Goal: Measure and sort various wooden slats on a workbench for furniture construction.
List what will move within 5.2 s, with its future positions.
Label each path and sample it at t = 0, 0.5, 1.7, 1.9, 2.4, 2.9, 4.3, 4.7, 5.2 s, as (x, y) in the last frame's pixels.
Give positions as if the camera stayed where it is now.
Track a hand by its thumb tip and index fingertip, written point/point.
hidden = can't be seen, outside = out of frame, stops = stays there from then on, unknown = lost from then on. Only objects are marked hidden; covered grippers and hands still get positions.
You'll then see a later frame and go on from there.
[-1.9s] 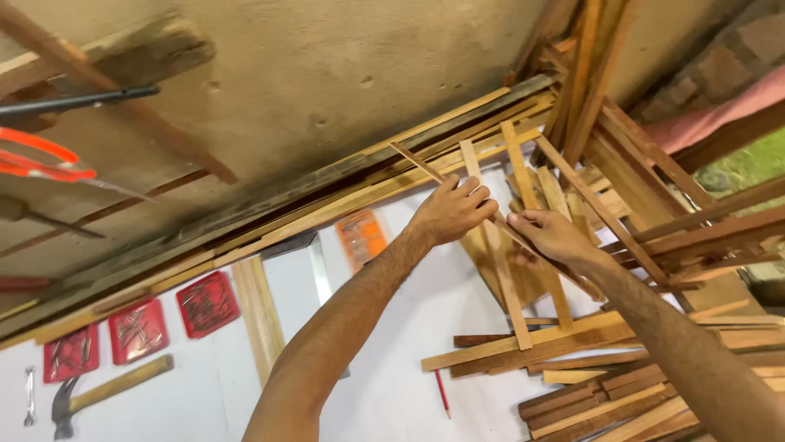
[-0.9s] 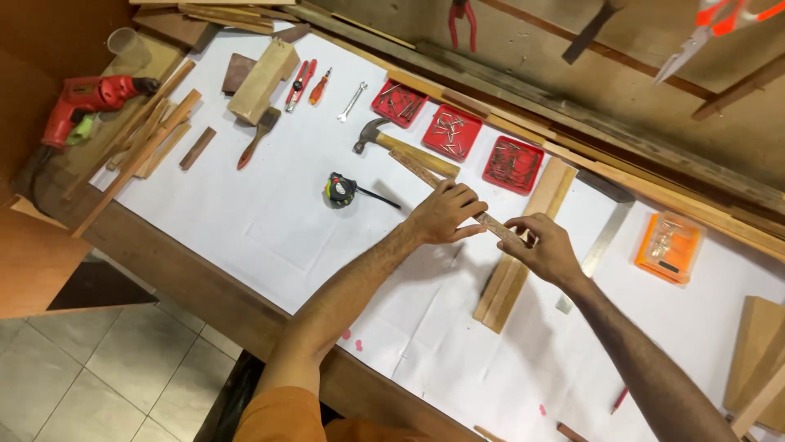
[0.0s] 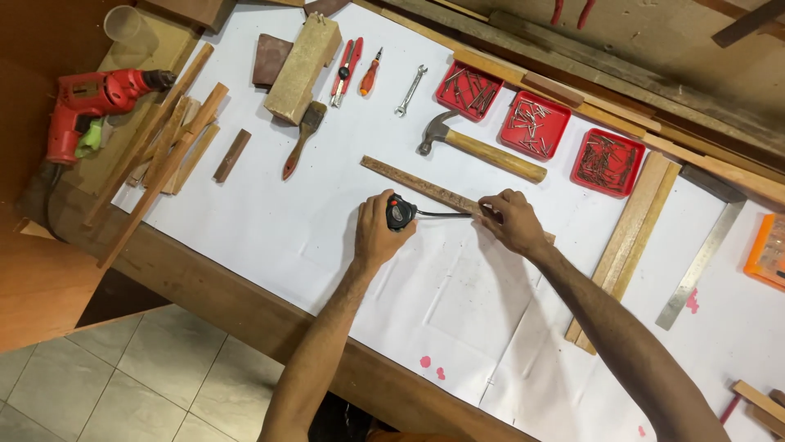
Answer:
wooden slat with a dark face: (457, 200) (441, 204) (441, 204) (441, 204) (441, 204) (441, 204) (434, 199) (439, 206) (432, 209)
black and green tape measure: (399, 212) (465, 218) (554, 237) (530, 226) (457, 199) (424, 185) (477, 204) (488, 213) (497, 221)
left hand: (414, 222)/(392, 191) (484, 237)/(459, 198) (530, 233)/(535, 221) (513, 220)/(519, 210) (427, 187)/(425, 174) (350, 153)/(346, 138) (366, 168)/(364, 153) (431, 199)/(439, 183) (469, 220)/(469, 210)
right hand: (477, 220)/(482, 205) (494, 213)/(480, 205) (561, 208)/(523, 222) (528, 207)/(510, 201) (443, 200)/(435, 188) (402, 176)/(411, 183) (460, 202)/(466, 198) (474, 207)/(474, 209) (480, 220)/(480, 213)

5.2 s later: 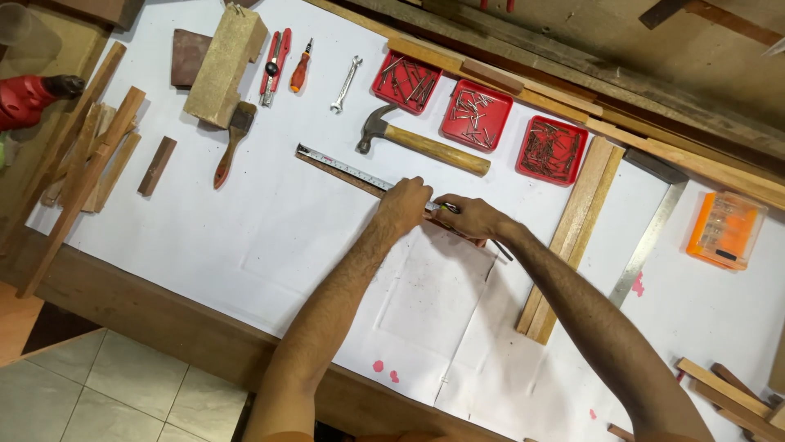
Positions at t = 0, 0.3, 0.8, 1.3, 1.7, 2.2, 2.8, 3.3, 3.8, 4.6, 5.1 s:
black and green tape measure: (451, 212) (491, 231) (508, 242) (501, 247) (494, 244) (490, 247) (492, 239) (466, 228) (512, 247) (626, 314) (653, 325)
left hand: (424, 211)/(423, 200) (417, 209)/(423, 201) (416, 208)/(424, 195) (418, 209)/(423, 197) (418, 210)/(423, 196) (417, 207)/(423, 197) (424, 203)/(423, 201) (440, 214)/(430, 208) (488, 235)/(478, 226) (624, 309)/(611, 297) (652, 346)/(655, 326)
right hand: (434, 213)/(435, 204) (476, 232)/(478, 226) (496, 242)/(499, 234) (487, 255)/(496, 242) (481, 253)/(494, 237) (477, 258)/(490, 234) (478, 256)/(488, 235) (452, 247)/(466, 233) (507, 270)/(513, 243) (640, 344)/(637, 312) (664, 343)/(680, 316)

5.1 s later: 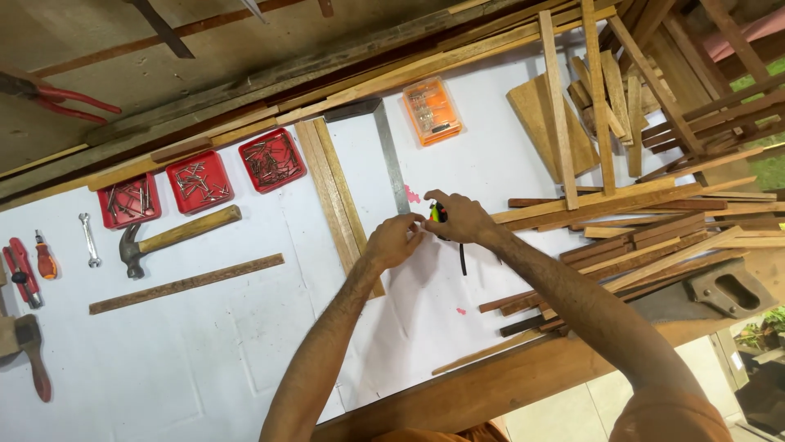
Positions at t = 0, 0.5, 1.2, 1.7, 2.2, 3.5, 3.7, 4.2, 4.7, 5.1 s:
wooden slat with a dark face: (186, 284) (186, 284) (198, 280) (187, 278) (176, 275) (333, 215) stops
black and green tape measure: (438, 214) (439, 222) (450, 233) stops
left hand: (421, 235)/(419, 218) (409, 241)/(406, 230) (228, 270)/(221, 262) (154, 298)/(135, 278) (136, 292)/(132, 280) (303, 229)/(289, 214) (327, 225)/(313, 206) (334, 217)/(319, 200) stops
right hand: (422, 227)/(428, 198) (424, 235)/(435, 202) (274, 265)/(262, 245) (197, 285)/(194, 270) (177, 281)/(181, 271) (340, 218)/(338, 211) (349, 216)/(350, 207) (345, 220)/(349, 212) (343, 220)/(347, 203) (345, 222)/(337, 191)

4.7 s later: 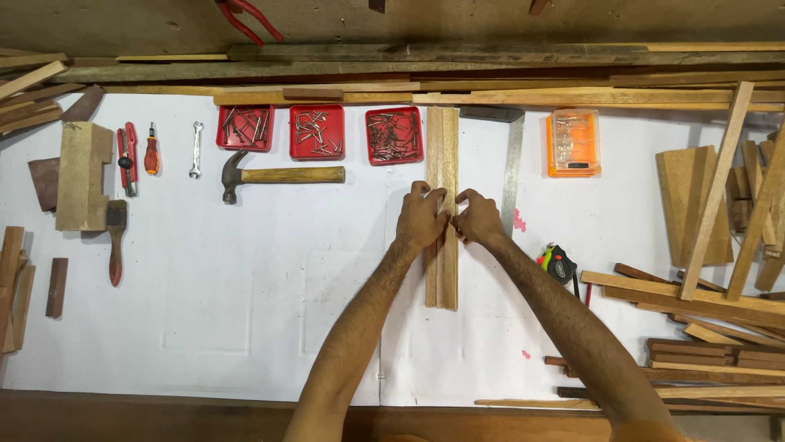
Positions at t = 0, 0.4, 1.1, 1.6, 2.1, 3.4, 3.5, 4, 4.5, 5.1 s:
long pale wooden slat: (716, 192) (716, 192) (716, 192) (716, 192) (716, 192) (710, 211) (701, 214) (736, 221) (749, 219) (756, 220)
long golden wooden slat: (763, 203) (763, 203) (763, 203) (763, 203) (763, 203) (763, 203) (763, 203) (767, 216) (775, 211) (778, 212)
left hand: (446, 214)/(442, 191) (446, 218)/(443, 192) (441, 225)/(443, 199) (473, 225)/(470, 209) (613, 280)/(613, 265) (705, 281)/(751, 282) (680, 269)/(743, 285) (738, 274)/(757, 275) (765, 262)/(784, 263) (761, 262)/(767, 260)
right hand: (453, 218)/(460, 202) (455, 221)/(456, 187) (451, 222)/(454, 191) (499, 236)/(494, 218) (630, 285)/(625, 271) outside outside (783, 264)/outside (779, 263)/outside outside

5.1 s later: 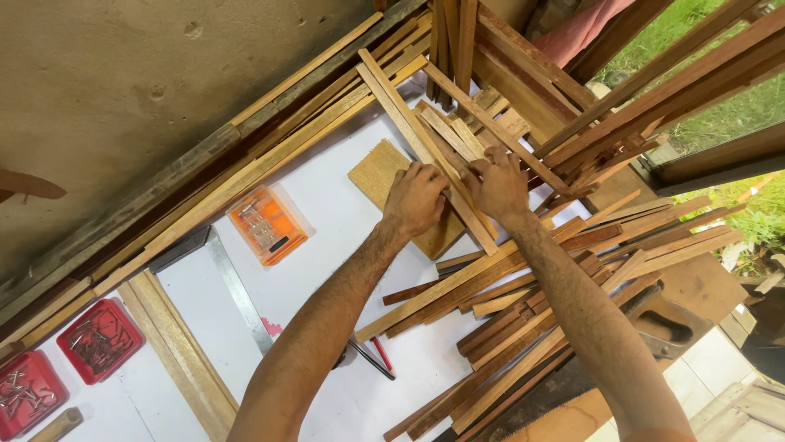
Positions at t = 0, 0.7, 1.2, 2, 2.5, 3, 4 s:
black and green tape measure: (339, 356) (339, 356) (339, 356) (339, 356) (339, 356) (339, 356) (187, 394)
short light wooden slat: (469, 139) (465, 155) (459, 150) (469, 151) (327, 219) (206, 349) outside
left hand: (438, 200)/(443, 193) (450, 181)/(455, 164) (448, 197)/(453, 169) (446, 203)/(445, 181) (366, 217)/(357, 208) (239, 333)/(237, 325) outside
right hand: (467, 178)/(472, 168) (477, 192)/(478, 169) (476, 193)/(485, 148) (483, 189)/(485, 177) (387, 241)/(381, 224) (268, 381)/(258, 336) (163, 385)/(164, 390)

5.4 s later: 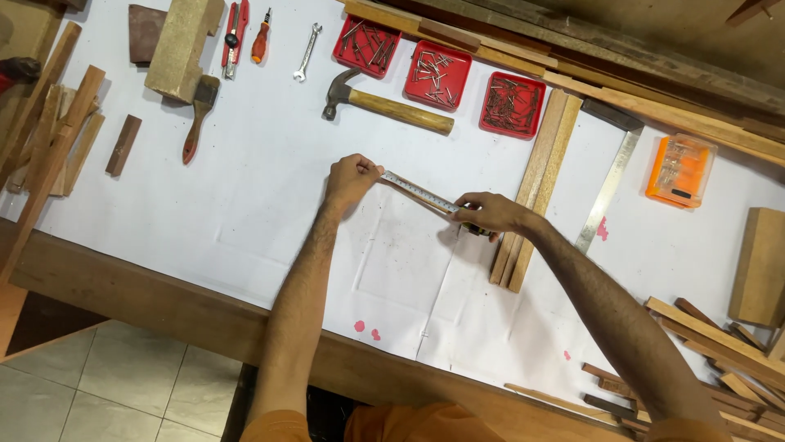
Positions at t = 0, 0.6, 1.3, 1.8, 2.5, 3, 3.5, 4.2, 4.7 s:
black and green tape measure: (476, 219) (475, 216) (451, 182) (442, 160) (438, 158) (447, 164) (460, 170) (455, 171) (453, 172)
short light wooden slat: (411, 198) (418, 197) (390, 163) (380, 145) (378, 145) (388, 150) stops
left hand: (382, 171)/(375, 174) (390, 171)/(380, 172) (356, 141)/(351, 141) (349, 121)/(343, 122) (346, 124)/(339, 124) (345, 126)/(350, 124) stops
right hand: (452, 213)/(456, 209) (454, 220)/(465, 215) (431, 181)/(440, 178) (419, 155)/(431, 157) (418, 156)/(430, 153) (432, 169)/(438, 157) (444, 176)/(455, 172) (440, 183)/(453, 166) (441, 183)/(453, 163)

